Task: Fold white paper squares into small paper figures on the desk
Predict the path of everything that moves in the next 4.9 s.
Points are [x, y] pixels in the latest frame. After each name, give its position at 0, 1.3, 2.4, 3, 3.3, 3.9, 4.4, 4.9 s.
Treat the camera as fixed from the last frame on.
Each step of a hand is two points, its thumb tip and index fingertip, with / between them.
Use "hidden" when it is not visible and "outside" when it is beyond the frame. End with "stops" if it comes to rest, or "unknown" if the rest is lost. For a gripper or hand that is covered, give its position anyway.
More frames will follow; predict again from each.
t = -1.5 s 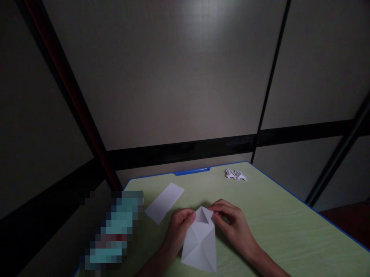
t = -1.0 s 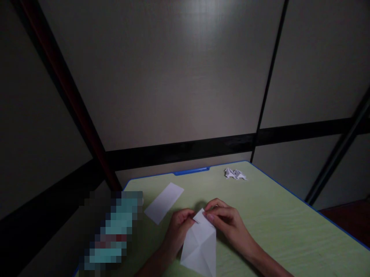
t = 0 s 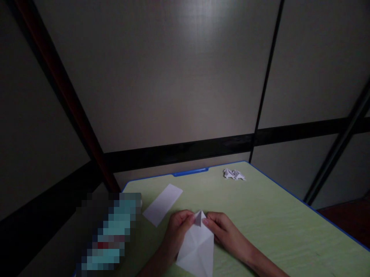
white origami paper with creases: [197, 246] [199, 254] [200, 204] [199, 216] [200, 217] [203, 219] [203, 224] [205, 228]
left hand: [198, 215]/[196, 225] [199, 218]/[193, 231] [197, 217]/[194, 224] [196, 215]/[194, 217] [196, 215]/[193, 214] [198, 218]/[197, 215] [200, 217]/[197, 219] [205, 225]/[197, 230]
right hand: [203, 220]/[211, 235] [200, 224]/[212, 237] [210, 216]/[211, 199] [200, 220]/[200, 217] [202, 213]/[201, 223] [201, 213]/[202, 223] [204, 211]/[202, 223] [199, 223]/[205, 225]

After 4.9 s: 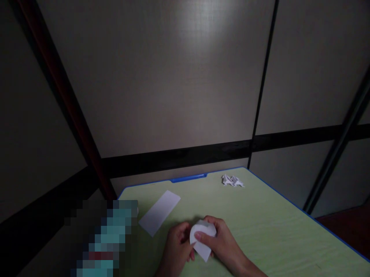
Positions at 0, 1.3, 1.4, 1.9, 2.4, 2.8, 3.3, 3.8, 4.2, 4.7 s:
white origami paper with creases: [202, 239] [204, 238] [205, 238] [200, 236] [201, 239] [205, 241] [200, 238] [196, 231] [197, 239] [195, 236]
left hand: [202, 234]/[193, 241] [193, 231]/[195, 226] [192, 227]/[196, 229] [195, 223]/[197, 232] [192, 232]/[197, 234] [198, 233]/[202, 242] [194, 226]/[194, 241] [190, 222]/[190, 234] [191, 225]/[190, 238] [189, 220]/[190, 235]
right hand: [196, 233]/[202, 235] [212, 234]/[206, 235] [212, 235]/[206, 237] [206, 229]/[200, 212] [199, 227]/[201, 231] [201, 228]/[204, 233] [204, 224]/[208, 230] [193, 245]/[195, 229] [193, 250]/[195, 254] [195, 244]/[202, 257]

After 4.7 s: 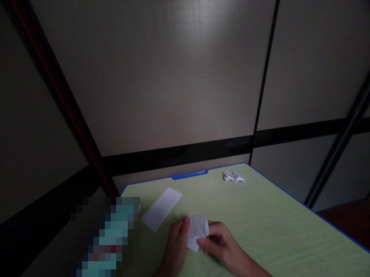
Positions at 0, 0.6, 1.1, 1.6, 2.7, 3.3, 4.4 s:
white origami paper with creases: [198, 232] [205, 248] [203, 246] [204, 251] [200, 247] [199, 244] [199, 242]
left hand: [191, 216]/[192, 231] [198, 227]/[198, 247] [197, 223]/[198, 244] [199, 226]/[197, 247] [194, 232]/[193, 227] [193, 231]/[192, 226] [192, 230]/[193, 249]
right hand: [198, 240]/[205, 252] [208, 238]/[204, 240] [207, 223]/[210, 237] [206, 231]/[210, 244] [203, 234]/[207, 256] [203, 233]/[215, 253] [196, 256]/[207, 247]

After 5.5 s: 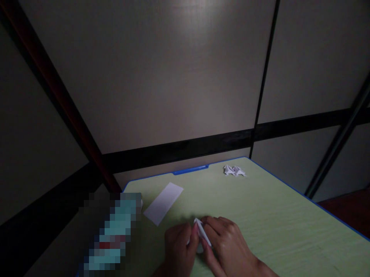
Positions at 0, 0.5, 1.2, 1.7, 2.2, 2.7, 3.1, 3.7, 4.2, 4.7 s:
white origami paper with creases: [201, 235] [201, 236] [202, 237] [203, 238] [208, 242] [202, 231] [204, 236] [201, 229] [201, 223] [197, 220]
left hand: [194, 225]/[196, 239] [195, 227]/[196, 242] [197, 228]/[196, 242] [199, 230]/[199, 245] [200, 229]/[199, 245] [195, 217]/[195, 229] [199, 218]/[198, 230] [198, 213]/[196, 225] stops
right hand: [204, 242]/[199, 241] [204, 239]/[199, 243] [204, 234]/[201, 244] [204, 228]/[197, 233] [204, 222]/[209, 237] [203, 220]/[205, 226] [201, 224]/[203, 229] [201, 214]/[205, 226] [198, 224]/[203, 223] [201, 214]/[204, 225]

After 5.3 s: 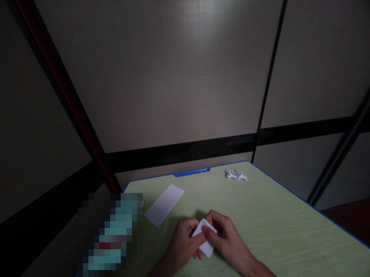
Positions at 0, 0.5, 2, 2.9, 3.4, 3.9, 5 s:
white origami paper with creases: [205, 238] [206, 237] [200, 224] [200, 228] [200, 231] [204, 229] [205, 234]
left hand: [213, 229]/[206, 240] [208, 228]/[207, 241] [201, 217]/[200, 227] [201, 219]/[198, 228] [203, 222]/[197, 232] [206, 227]/[204, 232] [209, 230]/[205, 240]
right hand: [202, 227]/[208, 233] [205, 220]/[208, 231] [205, 219]/[206, 224] [208, 223]/[204, 221] [209, 234]/[203, 235] [207, 221]/[207, 226] [205, 219]/[210, 226]

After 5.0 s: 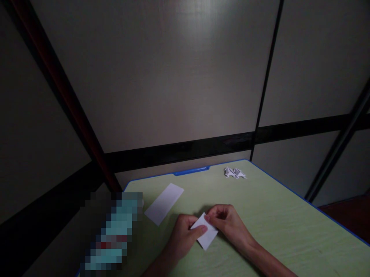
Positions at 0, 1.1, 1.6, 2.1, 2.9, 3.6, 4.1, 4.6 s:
white origami paper with creases: [205, 231] [205, 237] [201, 225] [210, 216] [202, 218] [203, 221] [199, 221] [199, 221]
left hand: [208, 227]/[205, 237] [205, 231]/[200, 231] [203, 221]/[202, 225] [204, 221]/[199, 230] [203, 220]/[203, 220] [205, 222]/[207, 220] [202, 214]/[204, 219] [202, 214]/[205, 221]
right hand: [204, 216]/[209, 223] [202, 221]/[213, 232] [203, 233]/[204, 231] [210, 207]/[217, 201] [204, 224]/[207, 220] [207, 227]/[205, 216] [204, 221]/[208, 212] [204, 221]/[210, 211]

